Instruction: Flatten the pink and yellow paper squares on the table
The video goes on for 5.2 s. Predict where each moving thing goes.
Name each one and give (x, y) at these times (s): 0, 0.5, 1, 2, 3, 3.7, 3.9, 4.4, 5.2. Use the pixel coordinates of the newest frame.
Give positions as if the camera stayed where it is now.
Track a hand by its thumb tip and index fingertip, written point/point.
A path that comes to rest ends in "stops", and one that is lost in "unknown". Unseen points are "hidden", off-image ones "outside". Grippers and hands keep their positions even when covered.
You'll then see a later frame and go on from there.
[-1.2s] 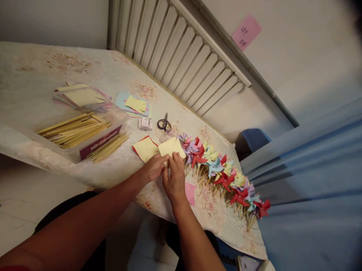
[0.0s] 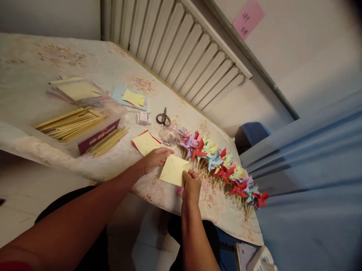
yellow paper square: (175, 170) (162, 176) (161, 179) (164, 176) stops
left hand: (173, 153)/(173, 154) (170, 148)/(170, 148) (173, 154)/(178, 156) (165, 181)/(167, 170) (165, 183)/(168, 170) (167, 184)/(172, 174) (169, 184)/(174, 173) (168, 186)/(174, 175) (164, 181)/(168, 169)
right hand: (184, 172)/(184, 171) (174, 179)/(177, 174) (147, 184)/(159, 168) (142, 207)/(157, 184) (170, 193)/(180, 177) (170, 193)/(179, 177) (170, 191)/(179, 175) (171, 194)/(181, 178) unknown

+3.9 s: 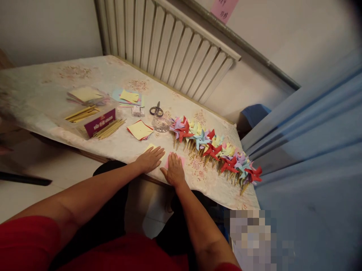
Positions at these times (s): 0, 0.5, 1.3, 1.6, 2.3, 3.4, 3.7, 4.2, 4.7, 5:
left hand: (160, 161)/(165, 154) (159, 163)/(165, 155) (156, 159)/(160, 151) (157, 160)/(160, 151) (159, 161)/(164, 153) (160, 160)/(164, 152) (157, 164)/(161, 156) (140, 157)/(143, 152) (146, 149)/(143, 149) (153, 152)/(143, 148)

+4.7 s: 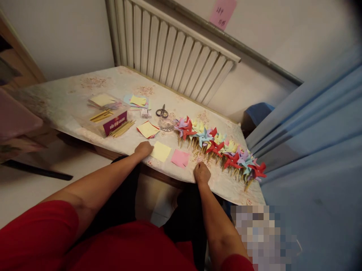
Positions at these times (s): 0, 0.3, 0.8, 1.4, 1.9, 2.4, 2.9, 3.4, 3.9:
left hand: (153, 147)/(150, 147) (159, 149)/(150, 146) (154, 147)/(150, 147) (152, 145)/(151, 143) (164, 155)/(166, 147) (165, 156)/(167, 148) (165, 157)/(167, 149) (166, 156)/(168, 148) (162, 161)/(165, 153)

